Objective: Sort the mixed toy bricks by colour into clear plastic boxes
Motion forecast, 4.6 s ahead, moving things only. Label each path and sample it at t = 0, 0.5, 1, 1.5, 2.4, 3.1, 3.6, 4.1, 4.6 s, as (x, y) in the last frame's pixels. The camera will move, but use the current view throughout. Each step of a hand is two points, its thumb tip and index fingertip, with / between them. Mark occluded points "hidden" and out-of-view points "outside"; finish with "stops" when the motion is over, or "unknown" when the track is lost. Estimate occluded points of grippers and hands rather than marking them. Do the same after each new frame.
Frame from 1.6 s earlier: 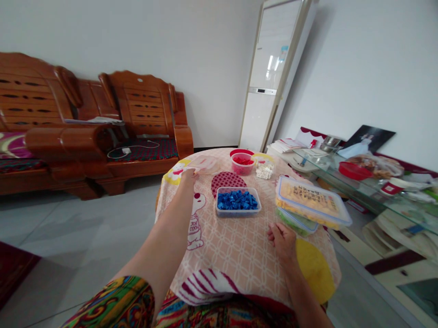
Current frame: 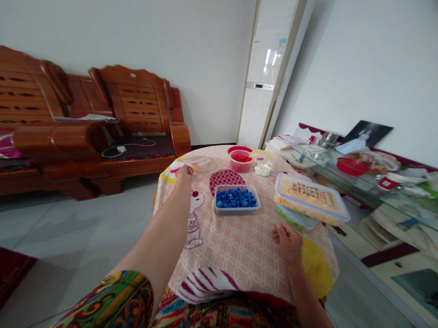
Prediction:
pink-rimmed rectangular lid: (204, 158) (205, 155) (220, 173) (236, 193) (236, 196) stops
right hand: (277, 224)/(274, 230) (277, 224)/(274, 231) (278, 224)/(274, 231) (273, 220)/(270, 223) (258, 203)/(258, 195) (257, 202)/(257, 195) (258, 200)/(255, 194) (256, 202)/(255, 195) (244, 211)/(256, 192)

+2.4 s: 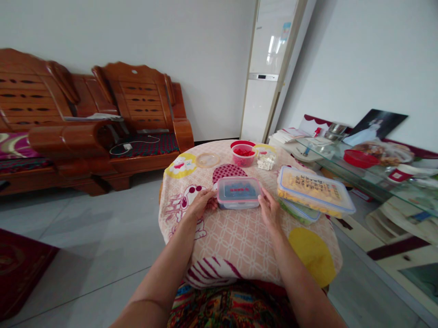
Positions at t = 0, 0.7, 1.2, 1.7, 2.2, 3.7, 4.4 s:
left hand: (219, 191)/(216, 197) (220, 192)/(222, 187) (222, 191)/(225, 185) (235, 181)/(236, 178) (240, 181)/(240, 179) (218, 185)/(220, 184) (219, 186)/(222, 190)
right hand: (260, 196)/(261, 188) (259, 195)/(260, 189) (261, 193)/(258, 188) (258, 195)/(257, 188) (247, 205)/(258, 186) (261, 205)/(266, 194) (289, 210)/(286, 206)

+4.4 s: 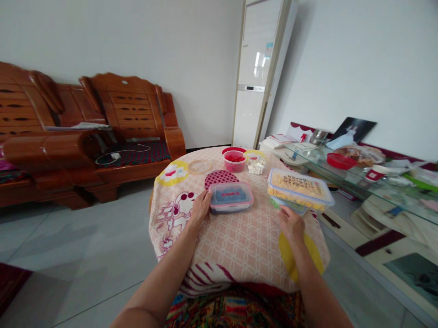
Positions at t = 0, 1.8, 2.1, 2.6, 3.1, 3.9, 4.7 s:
clear rectangular box of blue bricks: (231, 200) (274, 215) stops
pink-rimmed rectangular lid: (231, 194) (275, 208) (273, 206) (276, 209) stops
small clear box of white bricks: (256, 167) (256, 167) (256, 167) (257, 164) (238, 184) (221, 195) (221, 195)
clear rectangular lid: hidden hidden hidden hidden hidden (205, 167) (213, 171)
lidded box of green bricks: (288, 207) (286, 195) stops
left hand: (211, 192)/(214, 195) (253, 195)/(254, 202) (252, 180)/(255, 176) (250, 176)/(254, 175) (232, 192)/(230, 196) (206, 184)/(210, 181) (206, 183)/(209, 173)
right hand: (279, 212)/(277, 208) (292, 210)/(290, 210) (280, 208)/(278, 205) (271, 208)/(269, 206) (271, 207)/(268, 206) (236, 222)/(233, 225) (238, 221)/(234, 227)

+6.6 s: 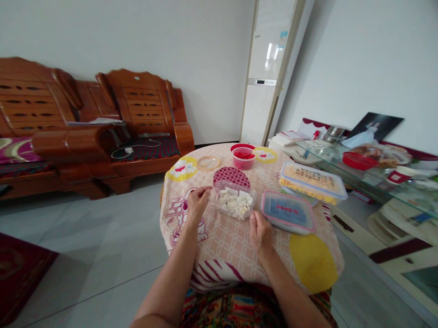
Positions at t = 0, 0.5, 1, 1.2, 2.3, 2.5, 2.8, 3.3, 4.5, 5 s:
small clear box of white bricks: (235, 203) (235, 203) (235, 203) (235, 203) (230, 207) (231, 207) (232, 205) (232, 205) (240, 190) (252, 182)
clear rectangular lid: (231, 198) (232, 199) (233, 198) (234, 197) (231, 199) (232, 199) (232, 198) (232, 197) (239, 184) (251, 178)
left hand: (209, 191)/(212, 188) (209, 195)/(212, 191) (209, 192)/(211, 189) (215, 189)/(216, 184) (221, 192)/(224, 183) (227, 195)/(225, 183) (223, 194)/(225, 185) (224, 192)/(225, 183) (228, 186)/(227, 178) unknown
right hand: (253, 216)/(247, 216) (256, 217)/(258, 202) (253, 222)/(254, 205) (253, 208)/(252, 193) (237, 202)/(244, 191) (236, 203)/(243, 192) (232, 208)/(241, 192) (230, 211)/(240, 192) (244, 224)/(238, 211) (255, 228)/(250, 230)

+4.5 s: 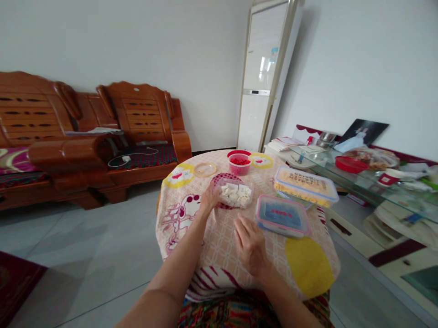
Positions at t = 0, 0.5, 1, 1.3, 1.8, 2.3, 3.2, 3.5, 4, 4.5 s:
small clear box of white bricks: (235, 195) (246, 188) (257, 181) (263, 174) stops
clear rectangular lid: (235, 190) (247, 183) (257, 176) (263, 170) stops
round clear tub of red bricks: (240, 164) (240, 164) (240, 164) (240, 164) (240, 164) (238, 164) (233, 187) stops
round clear lid with yellow rim: (205, 169) (205, 169) (205, 169) (205, 169) (205, 169) (205, 169) (205, 169) (206, 169) (209, 161) (231, 179)
right hand: (240, 229)/(234, 216) (251, 233)/(246, 235) stops

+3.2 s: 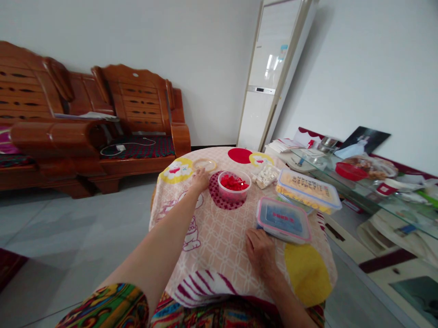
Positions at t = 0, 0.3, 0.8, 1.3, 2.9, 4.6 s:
round clear lid with yellow rim: (205, 166) (206, 166) (210, 158) (232, 179) stops
left hand: (208, 179)/(211, 177) (205, 174)/(209, 168) (195, 155)/(194, 151) (217, 174)/(219, 169) (220, 177)/(223, 174) (214, 176)/(222, 172)
right hand: (250, 237)/(245, 238) (250, 237)/(245, 238) (250, 237)/(244, 239) (250, 238)/(244, 239) (238, 189)/(243, 185) unknown

